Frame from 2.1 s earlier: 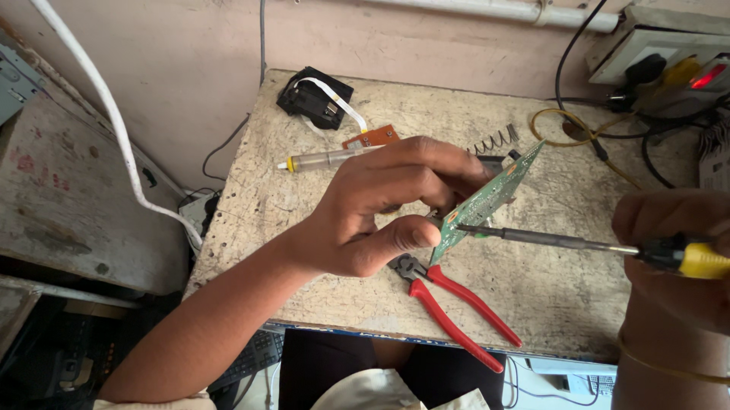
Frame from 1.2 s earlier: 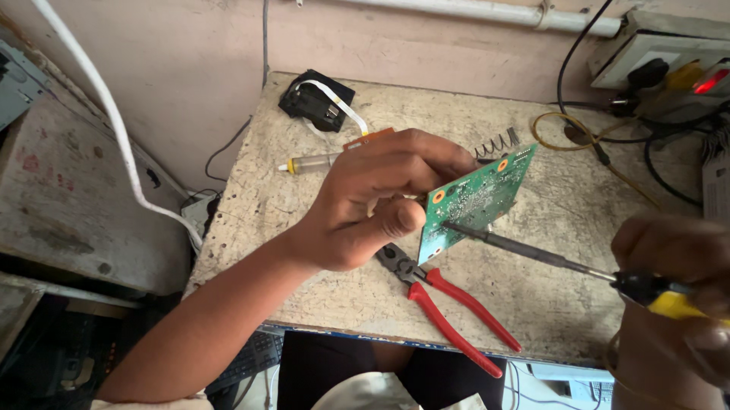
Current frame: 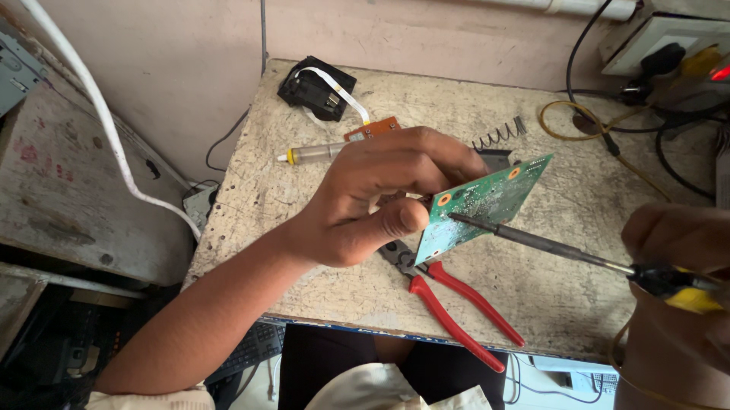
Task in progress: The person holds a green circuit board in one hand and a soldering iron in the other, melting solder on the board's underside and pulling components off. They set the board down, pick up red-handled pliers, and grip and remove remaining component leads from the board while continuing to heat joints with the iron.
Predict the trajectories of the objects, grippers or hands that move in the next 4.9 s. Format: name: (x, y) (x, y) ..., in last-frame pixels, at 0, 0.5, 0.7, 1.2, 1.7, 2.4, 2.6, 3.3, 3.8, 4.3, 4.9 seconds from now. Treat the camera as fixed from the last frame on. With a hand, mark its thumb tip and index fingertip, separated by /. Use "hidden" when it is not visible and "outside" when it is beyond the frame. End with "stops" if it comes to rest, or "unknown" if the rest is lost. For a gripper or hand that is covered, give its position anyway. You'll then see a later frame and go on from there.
green circuit board: (481, 207) (480, 205) (481, 202) (477, 206) (474, 207) (466, 182) (469, 186) (473, 191) (475, 191) (473, 192) (485, 194)
yellow-handled soldering iron: (632, 271) (632, 269) (633, 268) (632, 264) (626, 263) (596, 226) (607, 226) (607, 228) (610, 229) (606, 229) (613, 220)
left hand: (421, 220)/(441, 224) (422, 218)/(438, 224) (425, 220)/(441, 220) (425, 217)/(436, 223) (421, 212)/(431, 221) (404, 158)/(444, 167) (409, 163)/(451, 170) (415, 172)/(438, 193) (418, 170)/(444, 193) (417, 171)/(454, 182) (426, 186)/(431, 211)
right hand: (631, 288)/(675, 310) (639, 291)/(674, 302) (630, 283)/(680, 300) (632, 286)/(676, 307) (639, 294)/(673, 310) (675, 267)/(681, 239) (697, 268)/(683, 238) (700, 274)/(690, 244) (699, 273)/(689, 244) (698, 277)/(686, 253) (686, 269)/(684, 254)

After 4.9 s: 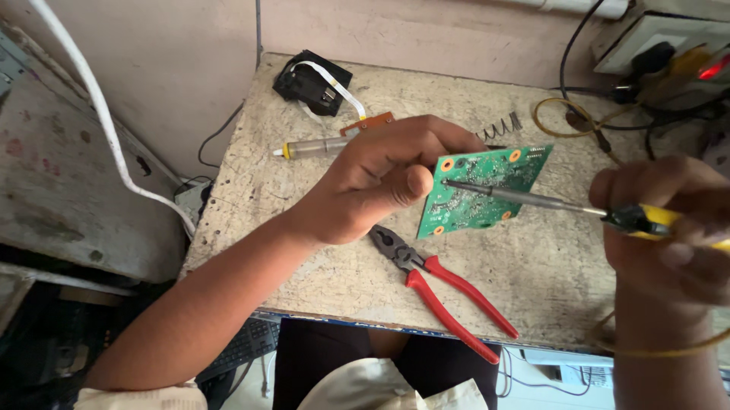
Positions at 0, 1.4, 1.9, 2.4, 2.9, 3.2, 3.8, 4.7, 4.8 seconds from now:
green circuit board: (481, 188) (513, 208) (516, 211) (515, 206) (492, 174) (473, 132) (475, 124) (396, 163) (394, 164)
yellow-handled soldering iron: (606, 214) (635, 234) (633, 233) (633, 230) (637, 227) (623, 228) (624, 226) (683, 128) (641, 159)
left hand: (423, 179)/(427, 205) (449, 260)/(427, 245) (451, 276)/(439, 250) (445, 273)/(437, 243) (442, 233)/(442, 216) (450, 204)/(429, 180) (449, 212)/(423, 183) (351, 189)/(370, 180) (353, 191)/(371, 174)
right hand: (676, 263)/(674, 248) (706, 263)/(715, 255) (704, 259)/(717, 249) (703, 254)/(715, 247) (716, 261)/(724, 241) (703, 280)/(711, 254) (704, 262)/(709, 238) (703, 205)/(675, 180) (692, 215)/(660, 192)

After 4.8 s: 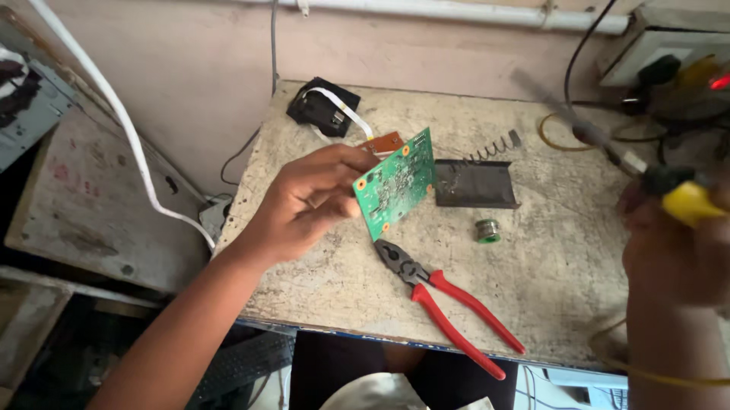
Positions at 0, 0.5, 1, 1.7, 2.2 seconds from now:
green circuit board: (398, 183) (410, 187) (412, 191) (424, 140) (421, 141)
yellow-handled soldering iron: (647, 173) (572, 237) (540, 243) (573, 233) (527, 258)
left hand: (360, 209)/(378, 192) (377, 235)/(387, 218) (389, 239)/(393, 222) (403, 168)/(408, 154) (403, 189)/(406, 163)
right hand: (702, 230)/(667, 207) (649, 258)/(596, 248) (628, 260)/(603, 234) (619, 285)/(623, 258) (568, 318)/(568, 292)

